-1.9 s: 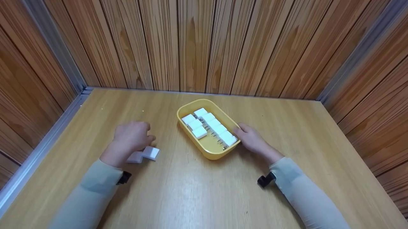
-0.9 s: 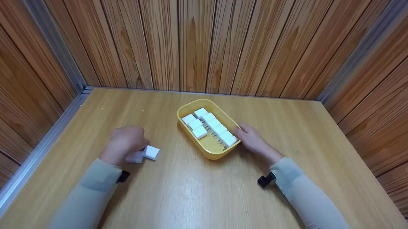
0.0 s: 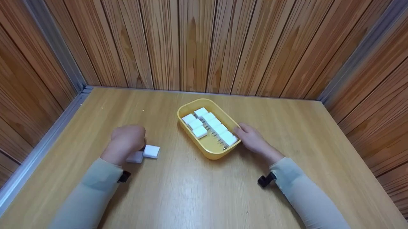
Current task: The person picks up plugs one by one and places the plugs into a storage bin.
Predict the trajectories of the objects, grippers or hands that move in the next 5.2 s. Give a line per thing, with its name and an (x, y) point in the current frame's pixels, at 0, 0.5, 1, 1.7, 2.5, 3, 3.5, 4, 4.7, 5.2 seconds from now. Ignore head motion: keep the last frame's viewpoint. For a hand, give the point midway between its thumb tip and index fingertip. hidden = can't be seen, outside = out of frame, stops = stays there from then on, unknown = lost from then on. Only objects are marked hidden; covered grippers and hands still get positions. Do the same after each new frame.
white plug adapter: hidden hidden hidden (157, 127) (177, 121) (190, 119) (196, 119) (199, 119) (205, 126) (208, 128)
left hand: (145, 142) (145, 142) (150, 136) (163, 128) (184, 123) (196, 121) (202, 120) (209, 119) (214, 127) (215, 128)

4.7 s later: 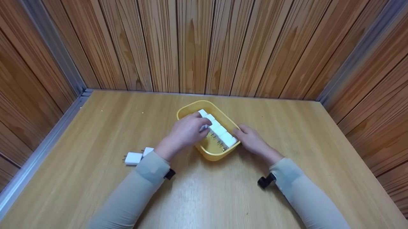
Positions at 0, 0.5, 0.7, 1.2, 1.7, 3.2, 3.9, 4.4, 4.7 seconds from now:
white plug adapter: (204, 127) (207, 130) (207, 131) (208, 136) (210, 139) stops
left hand: (214, 128) (215, 130) (214, 131) (213, 140) (217, 142) (217, 140) (217, 140) (217, 141) (215, 145)

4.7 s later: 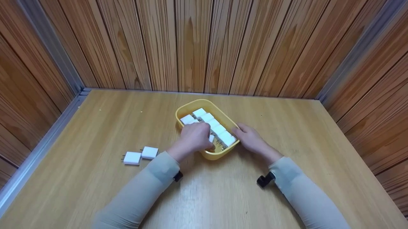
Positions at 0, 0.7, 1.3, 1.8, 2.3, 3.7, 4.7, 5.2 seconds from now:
left hand: (214, 144) (209, 140) (212, 143) (214, 134) (211, 129) (191, 131) (169, 155) (163, 156)

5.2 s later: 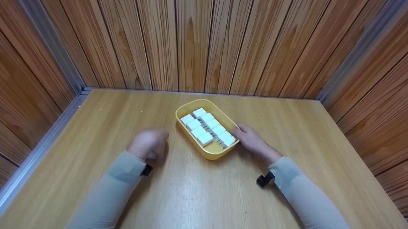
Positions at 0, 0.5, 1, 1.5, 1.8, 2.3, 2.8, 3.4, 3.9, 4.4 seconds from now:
left hand: (163, 156) (160, 154) (161, 149) (164, 148) (166, 146) (166, 145) (168, 144) (174, 135) (179, 125) (187, 120)

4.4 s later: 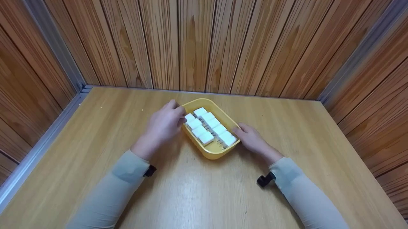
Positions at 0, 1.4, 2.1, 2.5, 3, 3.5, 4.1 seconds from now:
white plug adapter: hidden (205, 125) (209, 129) (209, 133) (209, 136) stops
left hand: (188, 119) (206, 133) (210, 137) (212, 138) (211, 137) (214, 140) (214, 140)

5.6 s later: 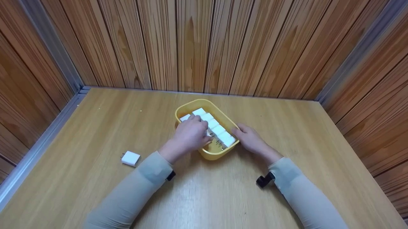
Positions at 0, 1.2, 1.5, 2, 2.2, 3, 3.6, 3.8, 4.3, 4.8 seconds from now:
white plug adapter: (208, 134) (210, 137) (212, 139) (213, 141) (214, 142) (214, 146) (214, 147) (213, 146) (215, 148) (212, 146)
left hand: (211, 136) (213, 140) (216, 143) (219, 144) (218, 144) (218, 146) (215, 143) (215, 142) (218, 142) (213, 141)

